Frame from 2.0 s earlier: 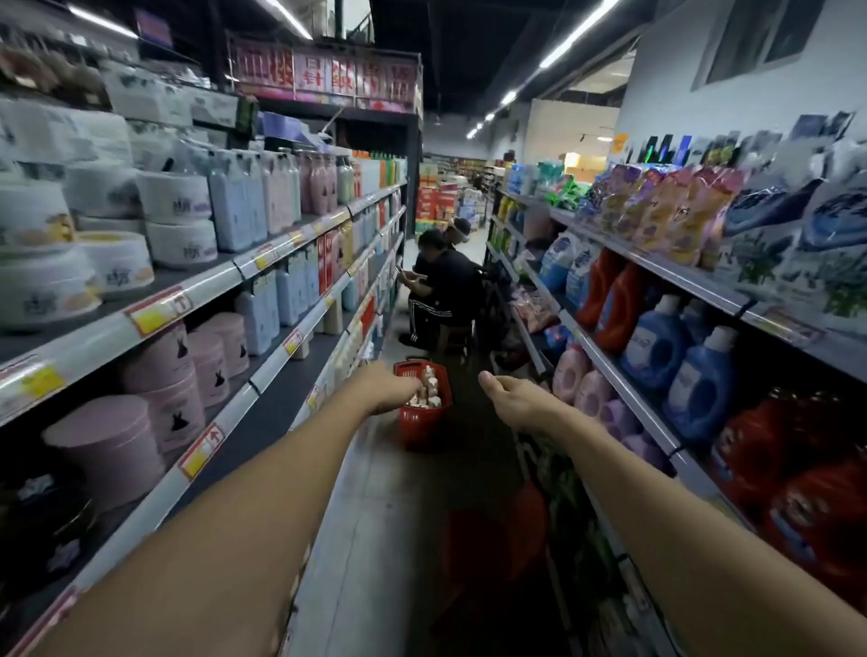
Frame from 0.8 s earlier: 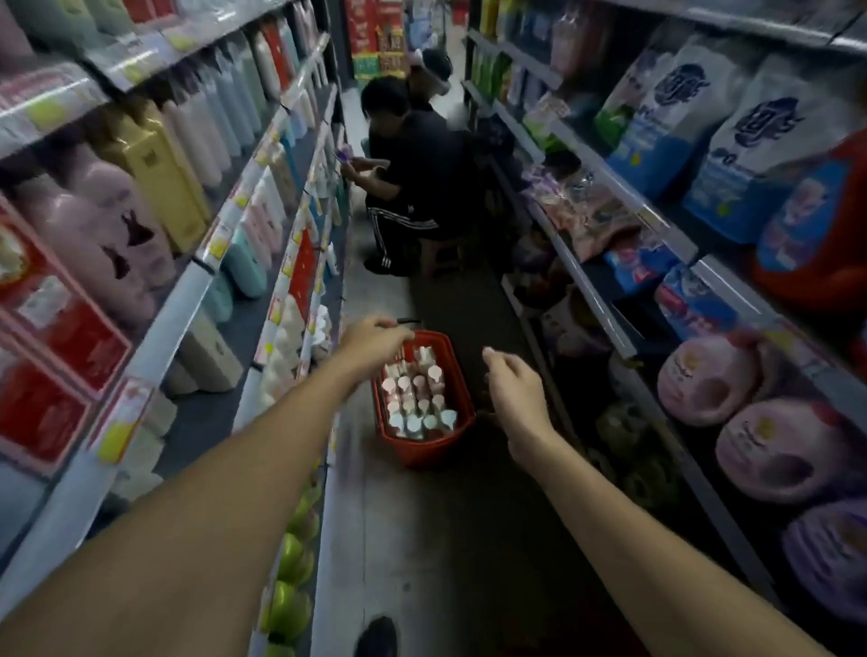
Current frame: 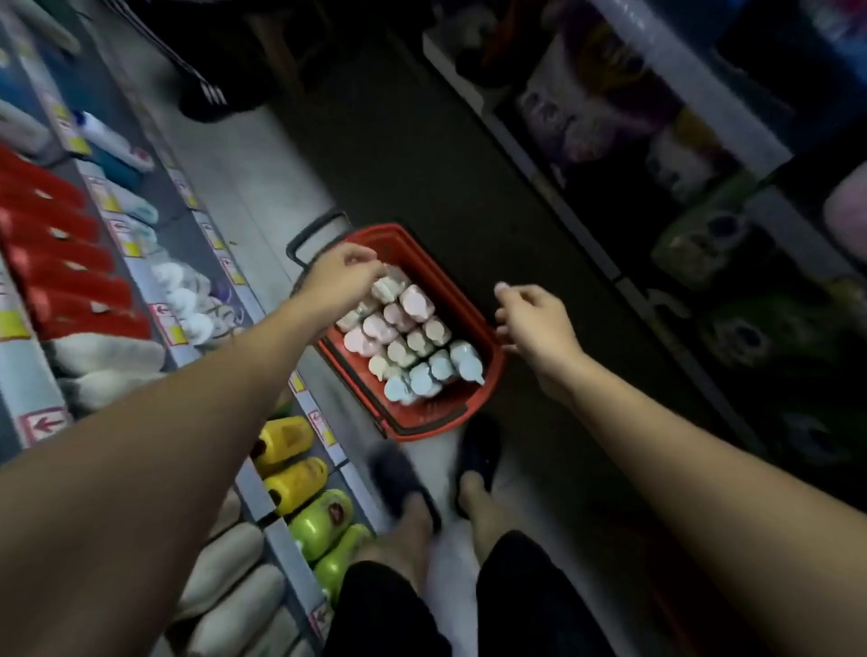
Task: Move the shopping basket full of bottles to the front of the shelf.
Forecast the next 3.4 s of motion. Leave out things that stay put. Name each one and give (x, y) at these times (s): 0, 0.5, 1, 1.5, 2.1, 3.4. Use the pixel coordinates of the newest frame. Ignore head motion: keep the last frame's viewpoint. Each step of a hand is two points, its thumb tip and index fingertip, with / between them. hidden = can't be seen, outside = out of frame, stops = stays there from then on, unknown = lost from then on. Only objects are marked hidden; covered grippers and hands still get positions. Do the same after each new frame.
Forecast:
red shopping basket: (404, 332) (404, 332) (400, 335) (421, 322) (430, 328) (529, 423)
left hand: (386, 268)/(382, 258) (361, 296)/(362, 286) (333, 255)/(311, 233) (331, 265)/(308, 277) (355, 272)/(344, 279) (490, 306)/(463, 274)
right hand: (495, 281)/(491, 298) (476, 370)/(497, 380) (482, 394)/(472, 398) (521, 340)/(525, 349) (530, 344)/(523, 345) (687, 542)/(660, 553)

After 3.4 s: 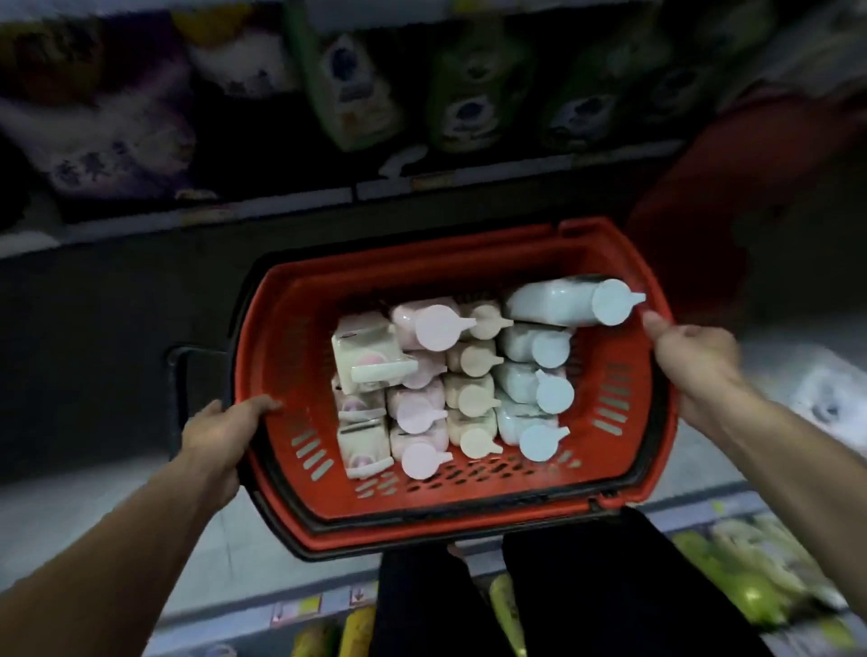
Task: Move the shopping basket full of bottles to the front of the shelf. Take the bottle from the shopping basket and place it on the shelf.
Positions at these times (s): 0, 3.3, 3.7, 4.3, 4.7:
red shopping basket: (454, 386) (849, 470) (819, 465) (777, 458) (845, 453)
pale blue pump bottle: (572, 302) (572, 302) (572, 302) (572, 302) (739, 499)
left hand: (286, 395)/(234, 399) outside unknown
right hand: (636, 308)/(638, 341) (750, 528)/(714, 512) unknown

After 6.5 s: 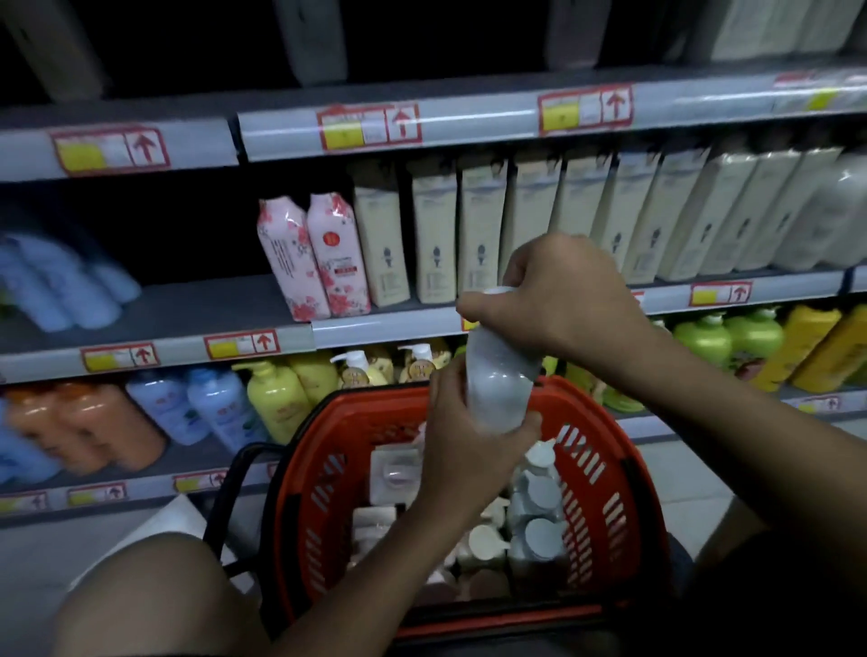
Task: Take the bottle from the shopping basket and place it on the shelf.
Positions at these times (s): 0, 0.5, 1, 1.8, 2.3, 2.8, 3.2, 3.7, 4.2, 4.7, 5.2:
pale blue pump bottle: (499, 363) (450, 274) (432, 248) (261, 15) (313, 21) (315, 16) (307, 0) stops
pale blue pump bottle: (536, 461) (536, 461) (536, 461) (536, 461) (536, 461) (536, 461) (536, 461) (536, 461) (536, 461) (524, 450) (519, 385)
left hand: (545, 423)/(490, 356) (444, 269)/(440, 201) (394, 285)/(362, 188) (241, 8)/outside (293, 62)/(268, 14) (301, 53)/(273, 26) outside (427, 324)/(419, 295) (475, 463)/(475, 436) (497, 472)/(499, 448) (553, 446)/(512, 386)
right hand: (454, 299)/(519, 308) (455, 327)/(457, 253) (417, 299)/(440, 198) outside (322, 62)/(347, 58) (326, 55)/(343, 51) outside (448, 292)/(450, 283) (549, 458)/(517, 434) (521, 456)/(537, 438) (500, 331)/(552, 352)

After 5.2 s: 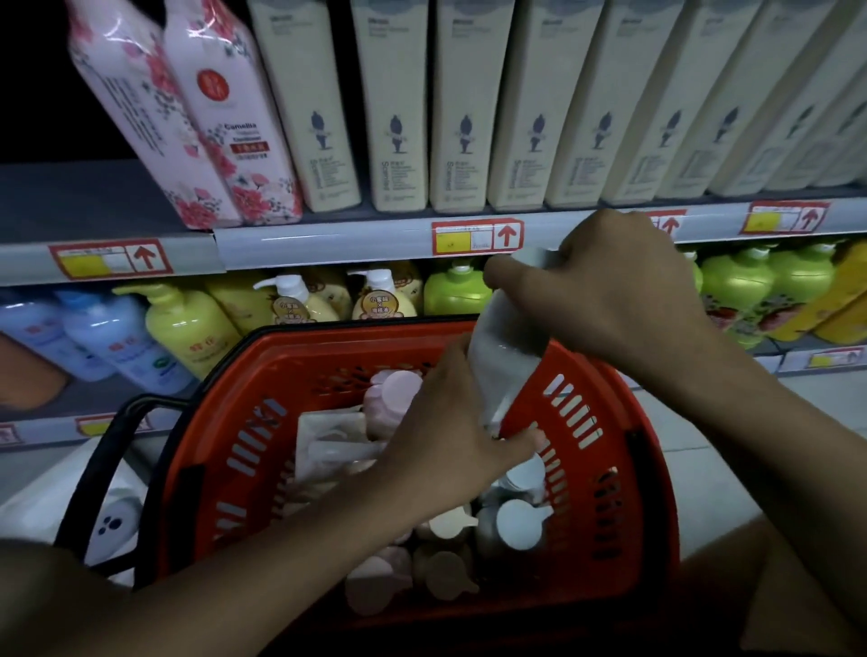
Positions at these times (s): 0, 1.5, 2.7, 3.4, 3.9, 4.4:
pale blue pump bottle: (509, 345) outside outside outside stops
pale blue pump bottle: (519, 477) (519, 477) (519, 477) (519, 477) (519, 477) (500, 464)
left hand: (550, 430)/(498, 337) outside outside outside (401, 369)/(397, 327) (469, 448)/(474, 417)
right hand: (487, 257)/(566, 295) outside outside outside (469, 243)/(477, 262) (498, 460)/(482, 447)

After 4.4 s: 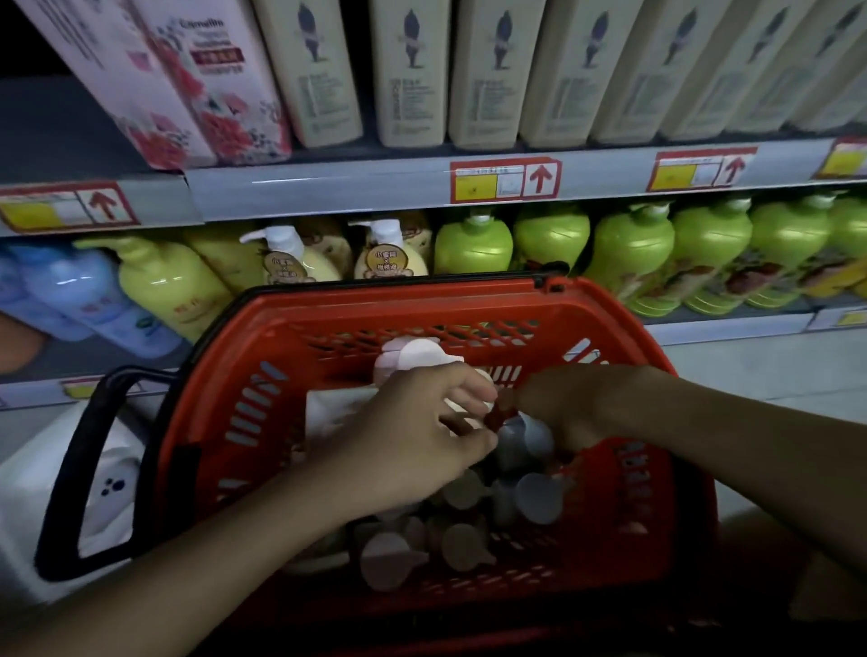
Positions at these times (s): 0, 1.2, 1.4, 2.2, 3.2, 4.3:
pale blue pump bottle: (523, 440) (559, 419) (523, 388) hidden hidden hidden
left hand: (496, 433)/(502, 398) (573, 426)/(531, 342) (537, 371)/(499, 296) (450, 179)/(377, 4) unknown
right hand: (518, 432)/(499, 417) (536, 267)/(562, 304) (629, 137)/(589, 226) (536, 171)/(522, 82) unknown

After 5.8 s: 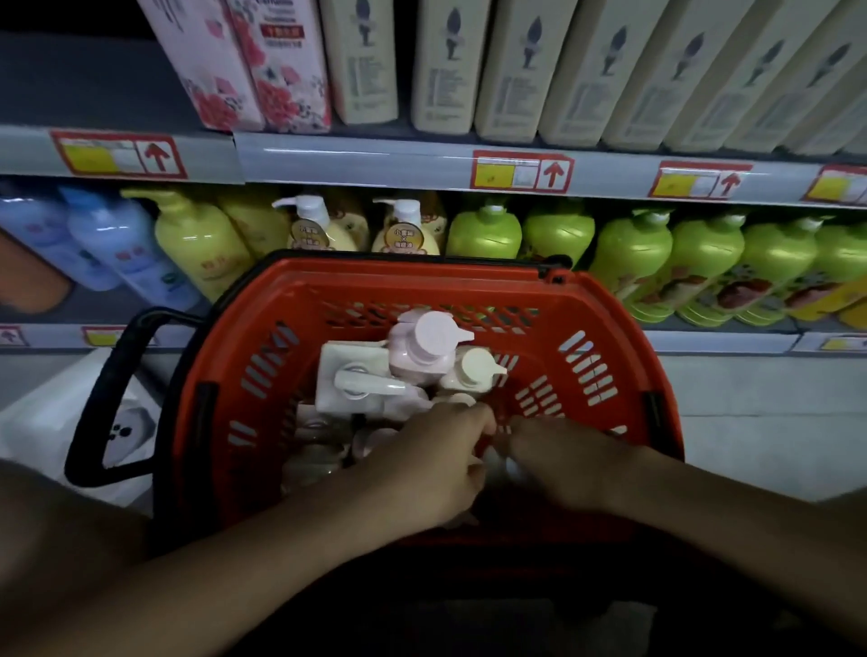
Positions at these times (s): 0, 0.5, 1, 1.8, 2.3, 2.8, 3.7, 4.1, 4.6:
pale blue pump bottle: (504, 463) (542, 399) (524, 287) outside outside outside outside outside hidden
left hand: (490, 455)/(497, 426) (544, 475)/(519, 352) (541, 283)/(510, 199) unknown
right hand: (513, 469)/(499, 459) (553, 333)/(578, 355) (584, 247)/(562, 244) unknown

